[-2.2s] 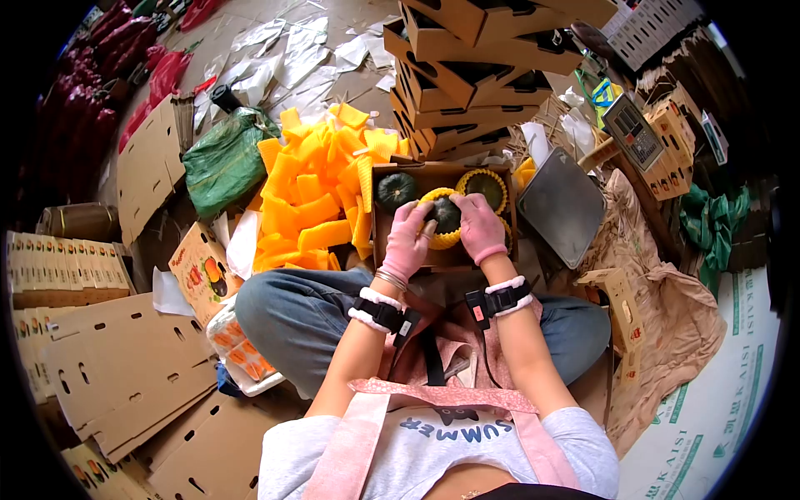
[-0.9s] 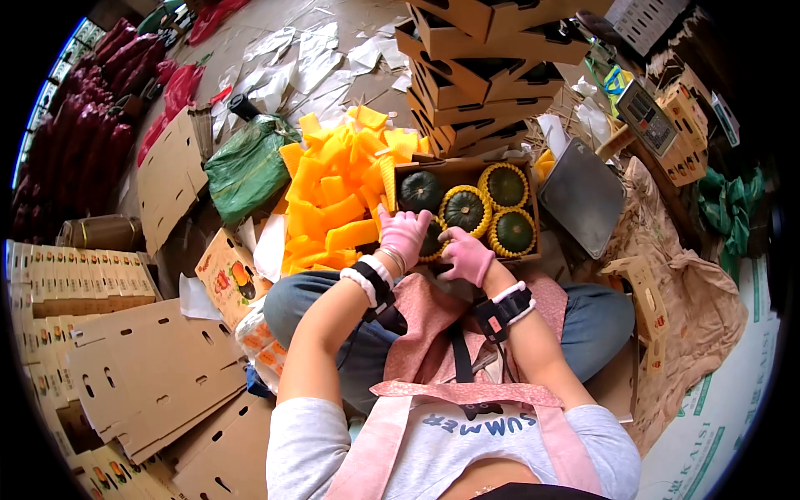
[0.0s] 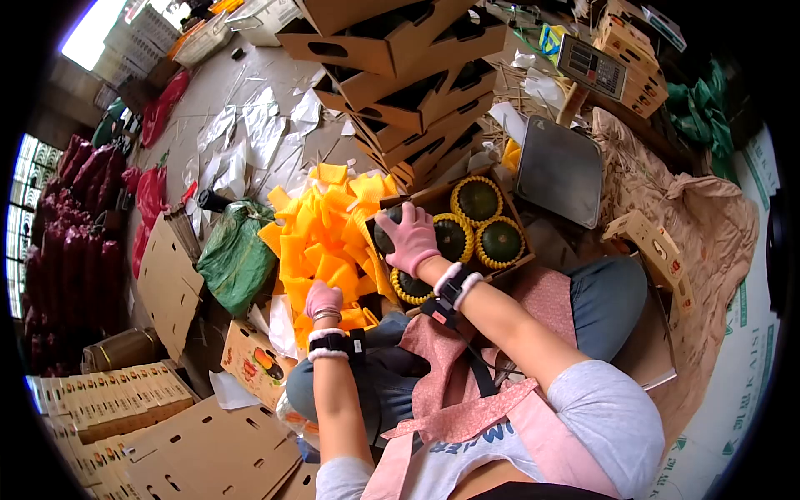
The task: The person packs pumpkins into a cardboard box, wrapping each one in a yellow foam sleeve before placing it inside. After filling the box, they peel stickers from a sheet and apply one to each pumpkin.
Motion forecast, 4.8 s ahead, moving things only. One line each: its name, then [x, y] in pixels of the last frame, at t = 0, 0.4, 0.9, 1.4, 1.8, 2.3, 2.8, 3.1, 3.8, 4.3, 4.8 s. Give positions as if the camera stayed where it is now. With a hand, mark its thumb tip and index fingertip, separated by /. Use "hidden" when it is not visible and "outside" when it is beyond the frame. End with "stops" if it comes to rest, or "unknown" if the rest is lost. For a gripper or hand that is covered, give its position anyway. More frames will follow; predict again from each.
dark green pumpkin: [392, 229] [481, 210] [484, 223] [484, 223] [484, 223] [484, 223] [484, 223] [484, 223] [448, 235] [448, 234] [383, 221]
yellow foam sleeve: [332, 278] [411, 274] [452, 281] [480, 311] [488, 317] [484, 332] [506, 267] [482, 219] [454, 259] [452, 258] [379, 214]
left hand: [335, 286]/[325, 287] [414, 272]/[396, 292] [467, 319]/[449, 315] [449, 319]/[456, 305] [482, 322]/[471, 316] [484, 339]/[483, 324] [488, 262]/[487, 261] [466, 208]/[461, 204] [415, 219]/[410, 215] [424, 239]/[422, 231] [398, 275]/[378, 261]
right hand: [392, 252]/[383, 217] [470, 231]/[481, 197] [460, 306]/[469, 277] [492, 315]/[480, 307] [483, 308]/[476, 292] [487, 314]/[483, 305] [544, 239]/[527, 241] [500, 216]/[500, 210] [469, 202]/[474, 192] [456, 239]/[476, 200] [376, 237]/[389, 194]

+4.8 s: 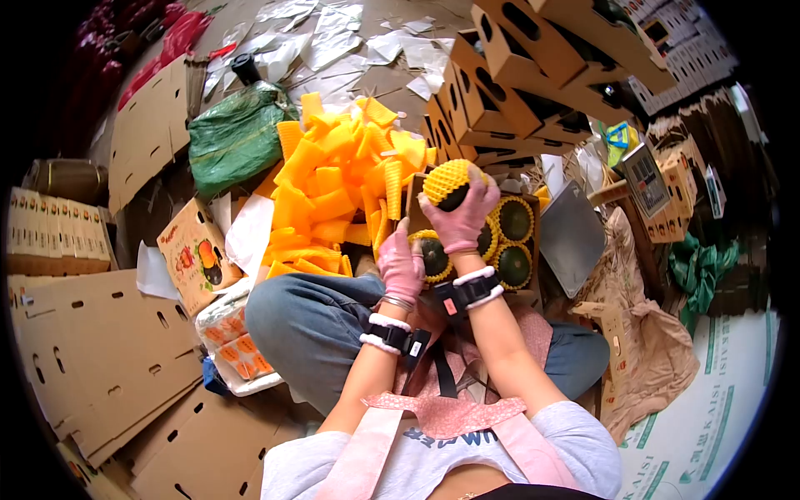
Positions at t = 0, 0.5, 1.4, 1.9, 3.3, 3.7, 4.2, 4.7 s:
dark green pumpkin: [452, 187] [446, 196] [436, 209] stops
yellow foam sleeve: [446, 179] [442, 199] [434, 232] stops
sheet of orange stickers: [238, 340] [238, 340] [258, 334] [235, 328] [507, 318] [482, 330] [445, 340] [437, 345]
orange sticker: hidden hidden hidden hidden hidden [485, 324] [450, 260] [428, 257]
left hand: [414, 243]/[404, 220] [414, 238]/[404, 218] [264, 337]/[257, 321] [229, 332]/[210, 313] [497, 310]/[495, 280] [479, 313]/[475, 323] [453, 335]/[443, 333] [449, 346]/[442, 341]
right hand: [426, 197]/[472, 168] [412, 224]/[424, 190] [494, 289]/[505, 272] [459, 303]/[477, 267] [512, 304]/[519, 270] [493, 319]/[492, 304] [467, 249]/[464, 235] [433, 260]/[431, 253]

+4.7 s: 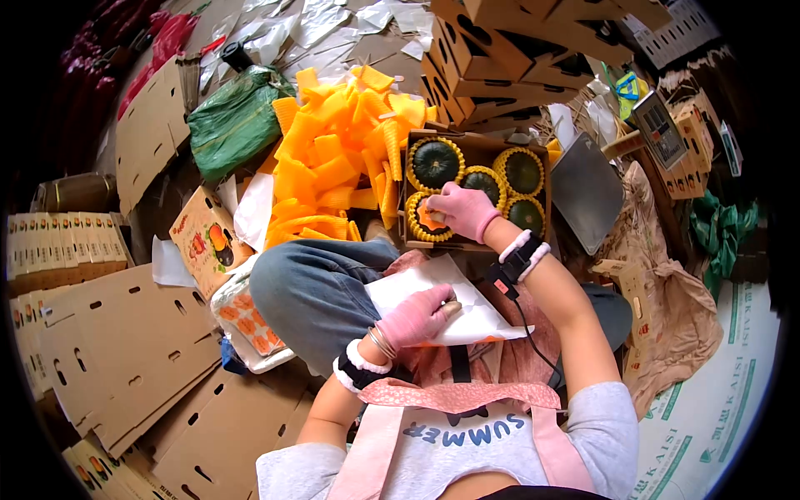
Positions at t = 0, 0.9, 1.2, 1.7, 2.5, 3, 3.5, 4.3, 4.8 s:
sheet of orange stickers: [444, 304] [458, 301] [466, 309] [464, 306] [464, 312] [455, 288] [457, 296] [475, 250] [467, 263]
orange sticker: hidden [512, 257] [482, 192] stops
orange sticker: hidden hidden hidden [514, 338] [542, 320] [569, 278] [529, 218] stops
left hand: [458, 305]/[451, 300] [440, 273]/[434, 268] [448, 285]/[440, 280] [446, 272]/[437, 271] [464, 275]/[454, 277] [429, 258]/[418, 256] [442, 269]/[433, 265] [425, 241]/[423, 220] [432, 254]/[431, 249]
right hand: [437, 217]/[434, 209] [524, 245]/[520, 233] [486, 185]/[483, 170] [505, 194]/[511, 172] [533, 325]/[537, 315] [577, 278]/[574, 269] [530, 211]/[527, 209] [528, 273]/[531, 242] [533, 270]/[529, 253]

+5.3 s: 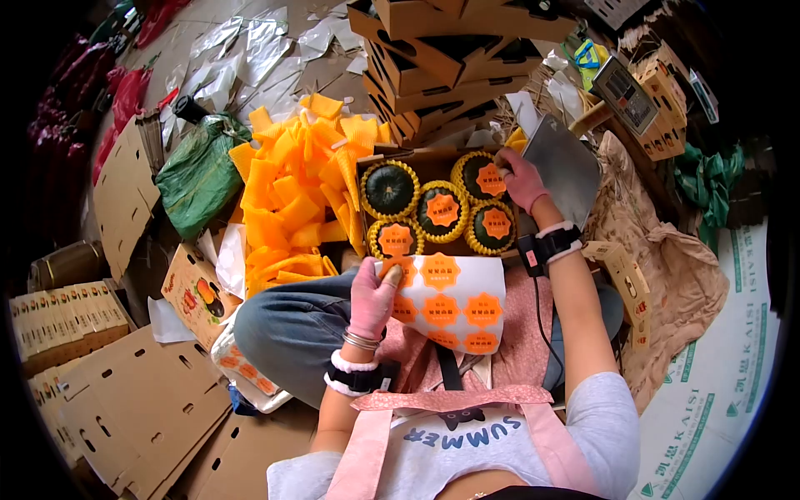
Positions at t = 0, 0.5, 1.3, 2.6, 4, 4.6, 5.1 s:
sheet of orange stickers: [448, 300] [451, 298] [364, 313] [265, 389] stops
orange sticker: [439, 270] [447, 272] [371, 257] [390, 187] stops
yellow foam sleeve: hidden hidden hidden hidden [440, 303] [447, 334] [467, 232]
white paper sheet: [231, 260] [231, 260] [231, 260] [231, 260] [231, 260] [231, 260] [211, 262]
left hand: [398, 269]/[393, 267] [405, 270]/[402, 263] [324, 265]/[325, 263] [264, 244]/[262, 233] [454, 344]/[447, 341] [440, 340]/[448, 315] [236, 284]/[239, 261]
right hand: [502, 168]/[498, 158] [494, 164]/[487, 158] [399, 249]/[384, 245] [403, 195]/[406, 176] [460, 318]/[469, 288] [455, 314]/[447, 296] [475, 245]/[483, 222]

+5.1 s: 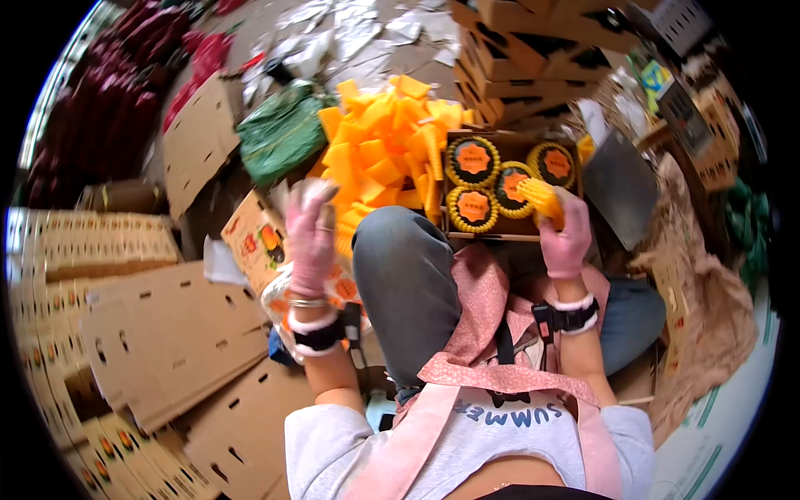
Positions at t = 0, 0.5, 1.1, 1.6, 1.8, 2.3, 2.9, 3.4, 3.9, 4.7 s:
yellow foam sleeve: [541, 200] [510, 226] [509, 223] hidden hidden hidden hidden [513, 224] [513, 224] hidden
yellow foam sleeve: hidden hidden [318, 232] [484, 233] [508, 269] [520, 232] [489, 218] [507, 148] [517, 149] [517, 149]
white paper sheet: [289, 203] [267, 192] [296, 298] stops
printed cardboard box lid: hidden hidden hidden hidden hidden hidden hidden hidden [676, 337] [695, 222]
left hand: [328, 204]/[334, 187] [264, 218]/[264, 207] [344, 232]/[324, 225] [488, 288]/[469, 258] [507, 289]/[499, 267] [500, 248]/[504, 234] [487, 214]/[468, 190] [424, 236]/[413, 216] [509, 272]/[514, 253] [607, 275]/[648, 253]
right hand: [546, 214]/[556, 190] [526, 227]/[515, 216] [520, 233]/[516, 223] [470, 269]/[492, 254] [523, 282]/[522, 279] [536, 243]/[536, 216] [494, 238]/[501, 207] [506, 137]/[503, 134] [649, 243]/[659, 215] [650, 267]/[652, 248]

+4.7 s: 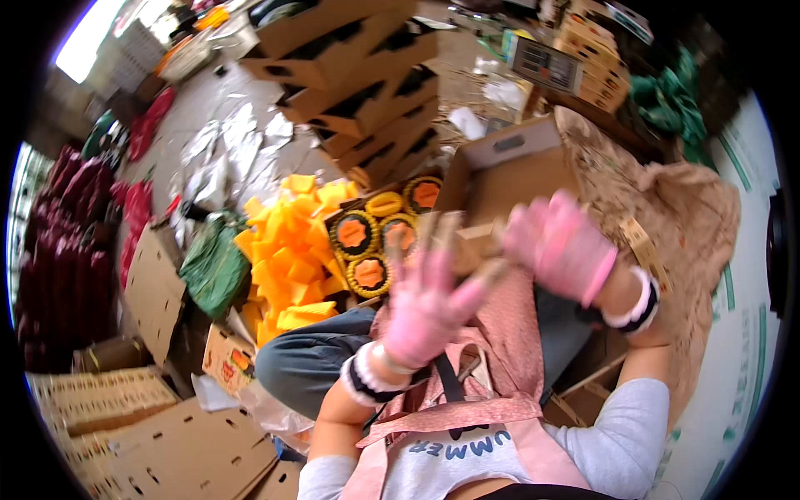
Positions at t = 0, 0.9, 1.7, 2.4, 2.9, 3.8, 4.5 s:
printed cardboard box lid: [515, 187] [394, 224] [379, 240] [392, 235] [395, 236] [155, 359] [226, 358]
cardboard box of pumpkins: [394, 237] [394, 237] [405, 251] [406, 251] [408, 246] [164, 362] [232, 366]
left hand: [478, 285]/[493, 248] [328, 200]/[336, 203] [333, 212]/[339, 226] [366, 297]/[365, 288] [358, 268]/[368, 263] [185, 411]/[178, 387] [217, 369]/[213, 372]
right hand: [527, 249]/[512, 233] [486, 203]/[475, 206] [490, 239]/[476, 242] [482, 237]/[469, 248] [484, 225]/[474, 224] [309, 241]/[306, 187] [393, 298]/[387, 290]

